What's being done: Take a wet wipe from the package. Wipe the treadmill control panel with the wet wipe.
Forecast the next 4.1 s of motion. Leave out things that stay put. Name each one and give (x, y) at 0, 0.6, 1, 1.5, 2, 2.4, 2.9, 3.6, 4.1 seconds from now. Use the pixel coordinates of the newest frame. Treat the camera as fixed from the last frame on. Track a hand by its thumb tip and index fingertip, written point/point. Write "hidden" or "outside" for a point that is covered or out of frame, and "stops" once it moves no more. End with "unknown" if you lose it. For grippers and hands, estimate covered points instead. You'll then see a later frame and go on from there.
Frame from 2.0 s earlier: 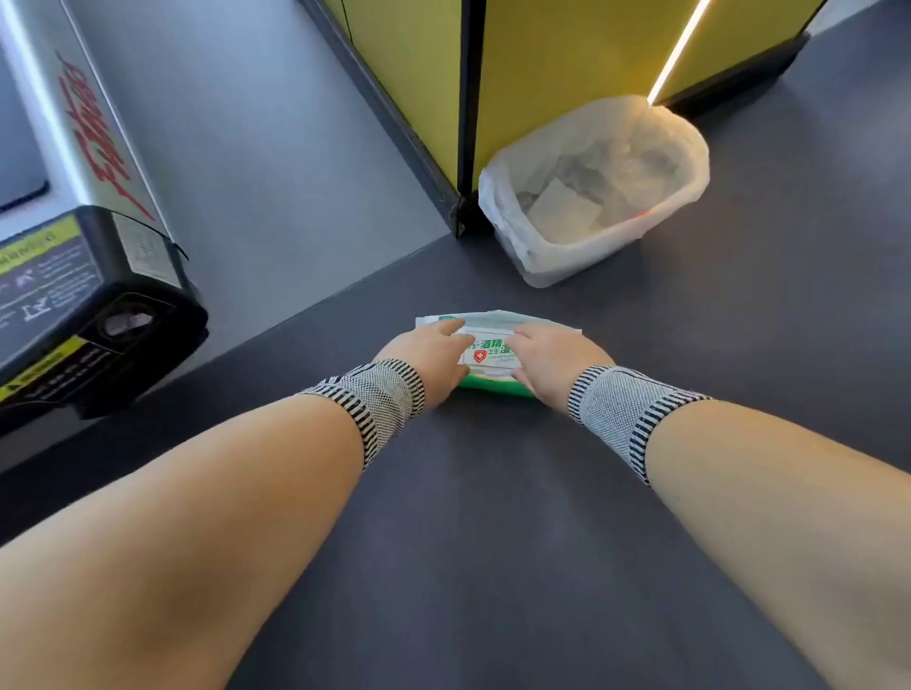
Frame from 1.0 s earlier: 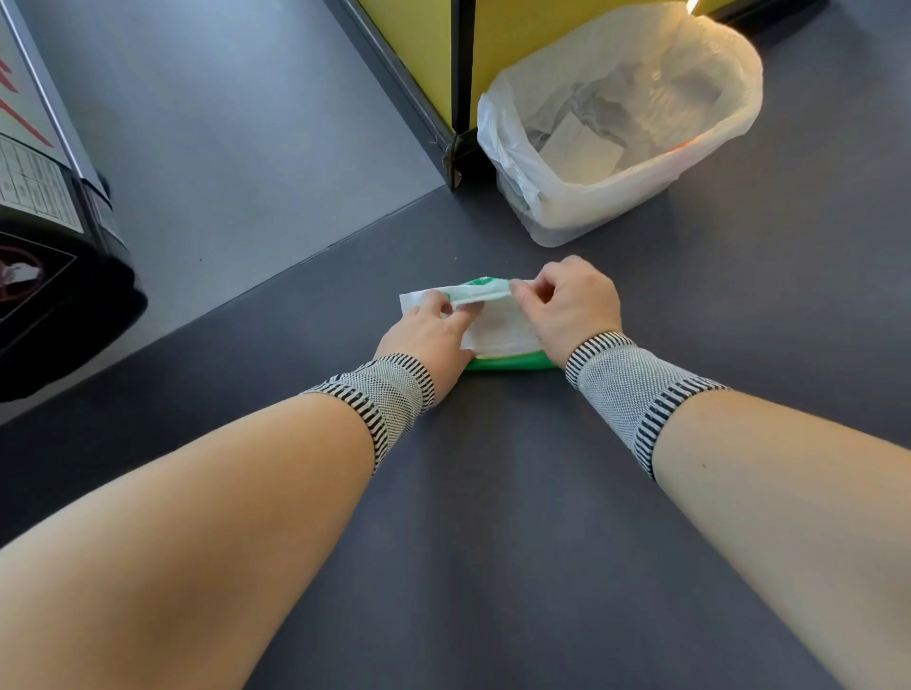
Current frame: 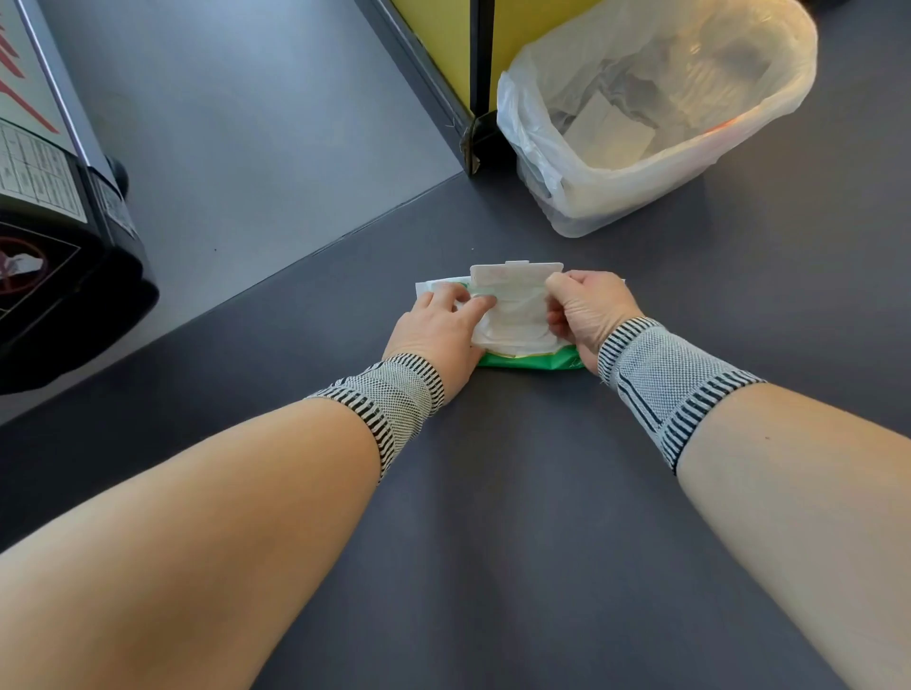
green and white wet wipe package: (512, 320) (517, 316) (517, 318) (520, 308) (532, 327) (532, 327) (532, 327) hidden hidden
white wet wipe: hidden hidden (558, 253) (574, 245) (591, 236) (562, 190) hidden hidden hidden
left hand: (484, 338)/(489, 285) (472, 350)/(497, 310) (469, 359)/(507, 310) (477, 348)/(507, 304) (487, 314)/(507, 253) (530, 218)/(529, 286) unknown
right hand: (542, 289)/(544, 295) (507, 316)/(513, 296) (570, 199)/(572, 197) (548, 326)/(561, 321) (622, 227)/(648, 238) (589, 180)/(580, 182) unknown

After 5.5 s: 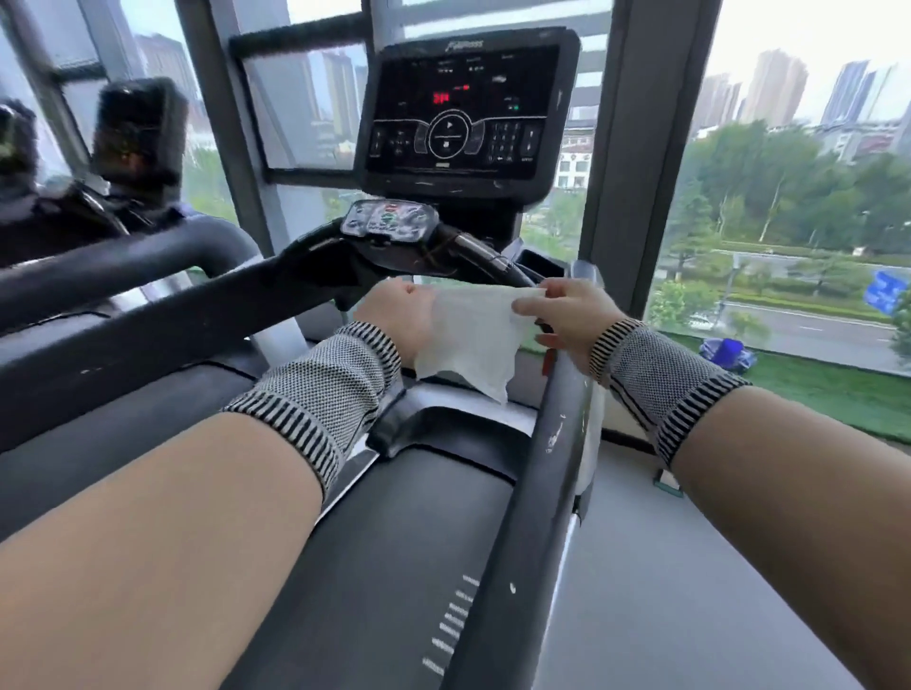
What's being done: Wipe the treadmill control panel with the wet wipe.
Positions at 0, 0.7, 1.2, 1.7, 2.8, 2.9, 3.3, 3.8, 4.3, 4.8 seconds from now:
white wet wipe: (473, 337) (525, 304) (599, 233) (571, 234) (523, 239) (523, 247) (530, 239) (527, 237) (526, 239) (557, 263)
left hand: (425, 289)/(428, 317) (488, 290)/(495, 271) (575, 218)/(574, 228) (565, 223)/(565, 226) (527, 254)/(518, 251) (527, 262)/(517, 258) stops
right hand: (510, 306)/(520, 310) (546, 285)/(535, 284) (600, 212)/(584, 216) (567, 228)/(562, 227) (530, 249)/(514, 249) (535, 249)/(526, 253) (535, 248)/(520, 248) (530, 243)/(519, 245) (532, 246)/(517, 248) (554, 257)/(550, 260)

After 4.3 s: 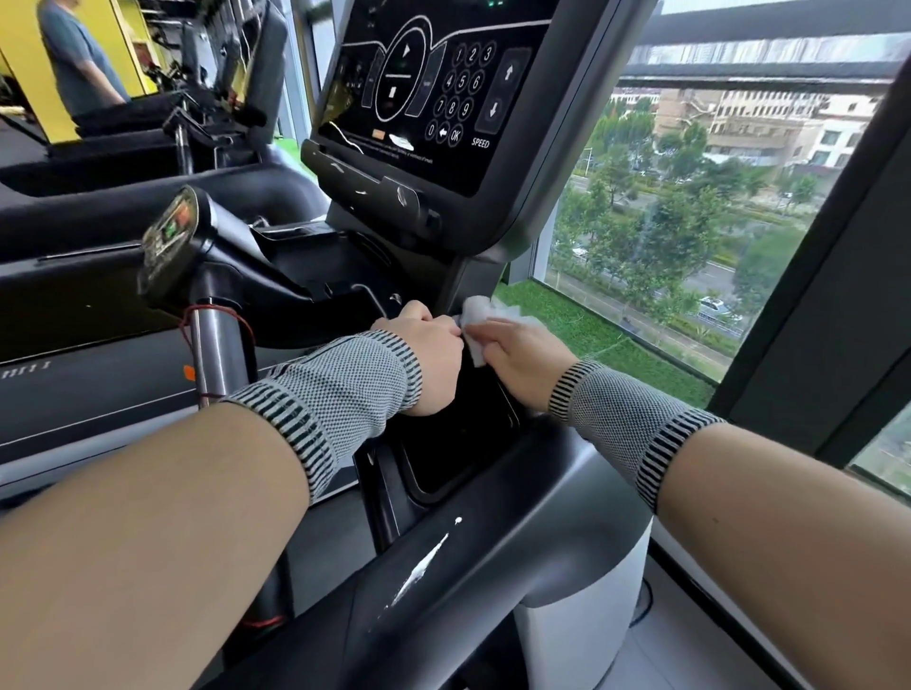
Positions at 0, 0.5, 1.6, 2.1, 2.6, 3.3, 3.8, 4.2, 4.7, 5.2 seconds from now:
white wet wipe: (487, 320) (517, 401) (514, 396) (523, 338) (467, 340) (388, 364) (342, 376) (364, 423) (387, 499) (384, 485)
left hand: (442, 373)/(457, 350) (441, 378)/(455, 349) (454, 376)/(455, 346) (452, 372)/(456, 347) (358, 321)/(368, 320) (331, 330)/(348, 316) (300, 310)/(322, 355) (279, 336)/(344, 393) (270, 375)/(350, 428) (281, 385)/(352, 432)
right hand: (488, 341)/(468, 332) (514, 387)/(507, 389) (530, 396)/(525, 395) (529, 330)/(518, 322) (486, 330)/(467, 326) (409, 366)/(381, 349) (359, 380)/(333, 371) (354, 423)/(348, 419) (374, 495)/(367, 495) (375, 477)/(354, 490)

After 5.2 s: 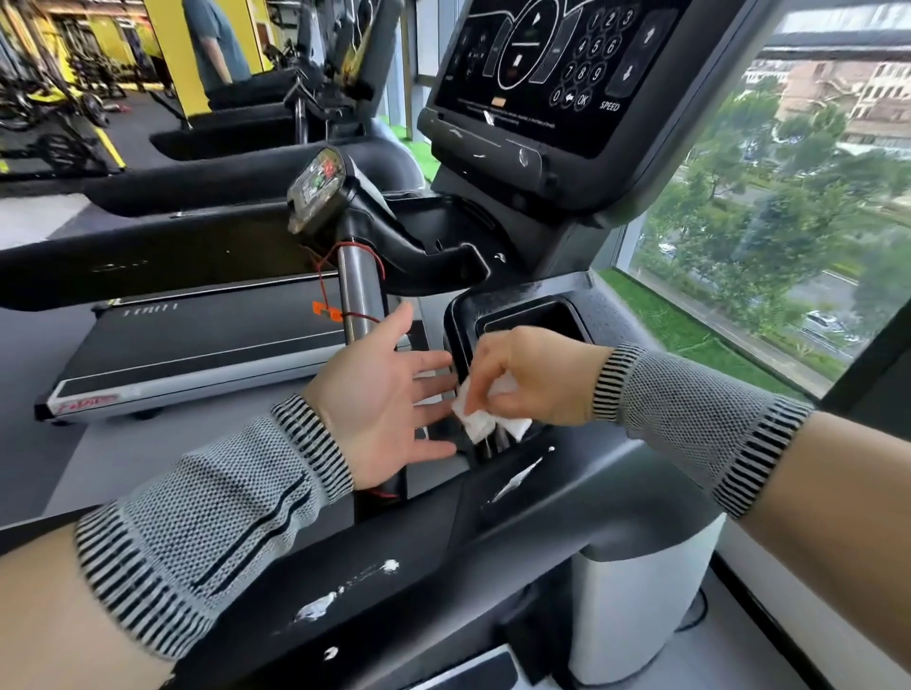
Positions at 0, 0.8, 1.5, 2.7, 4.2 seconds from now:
white wet wipe: (487, 410) (480, 384) (489, 265) (428, 236) (423, 241)
left hand: (417, 307)/(461, 363) (408, 270)/(452, 327) (468, 248)/(474, 229) (392, 257)/(380, 207) (391, 251)/(381, 206)
right hand: (480, 401)/(461, 409) (485, 382)/(467, 387) (479, 292)/(504, 266) (421, 261)/(430, 245) (430, 257)/(425, 247)

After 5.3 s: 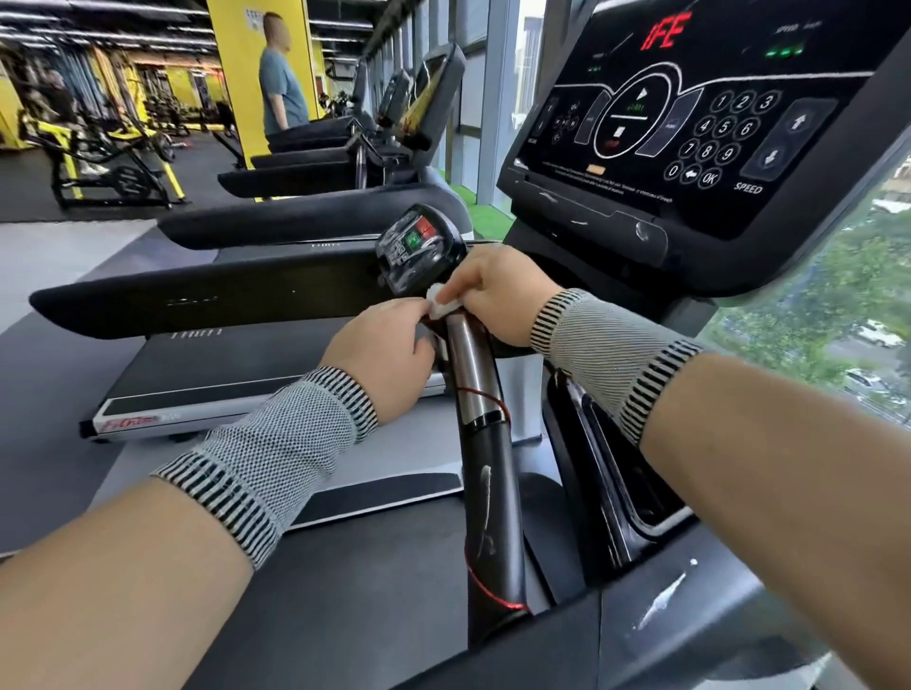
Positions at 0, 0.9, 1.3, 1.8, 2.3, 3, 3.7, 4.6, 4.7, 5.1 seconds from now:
white wet wipe: (441, 302) (473, 321) (496, 338) (502, 365) (484, 291) (574, 410) (542, 480) (525, 268) (517, 297) (506, 324)
red safety key with cord and orange clip: (480, 394) (473, 380) (467, 380) (469, 372) (456, 355) (474, 482) (487, 482) (486, 302) (493, 320) (451, 336)
left hand: (423, 324)/(434, 299) (437, 344)/(440, 326) (459, 378)/(454, 338) (447, 375)/(449, 360) (432, 290)/(435, 288) (454, 473)/(455, 468) (462, 451)/(456, 455) (437, 268)/(436, 254) (442, 280)/(435, 270) (459, 378)/(466, 364)
right hand: (464, 288)/(437, 297) (482, 312)/(479, 309) (505, 325)/(496, 324) (502, 381)/(500, 365) (485, 292)/(485, 286) (532, 416)/(548, 420) (519, 519)/(537, 514) (514, 278)/(514, 281) (524, 312)/(532, 313) (479, 328)/(494, 330)

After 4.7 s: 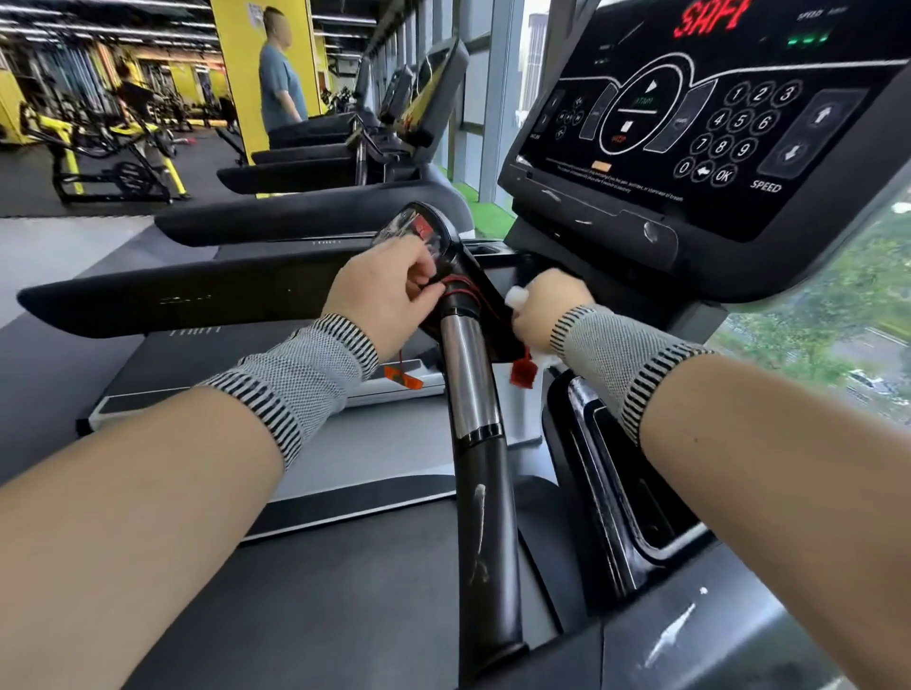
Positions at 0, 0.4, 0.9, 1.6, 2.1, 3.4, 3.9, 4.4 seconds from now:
white wet wipe: (517, 300) (505, 329) (520, 323) (477, 267) (442, 299) (453, 340) (458, 411) (481, 436)
red safety key with cord and orange clip: (491, 324) (447, 341) (392, 311) (451, 290) (430, 310) (462, 299) stops
left hand: (437, 282)/(430, 272) (455, 385)/(463, 371) (393, 287)/(390, 279) (410, 311)/(440, 300) (400, 336)/(431, 286) (407, 400)/(427, 351) (405, 430)/(436, 388) (423, 407)/(452, 426)
right hand: (524, 316)/(533, 317) (477, 333)/(492, 335) (481, 311)/(491, 317) (474, 258)/(475, 259) (456, 284)/(448, 281) (461, 341)/(444, 339) (445, 425)/(448, 419) (475, 425)/(473, 427)

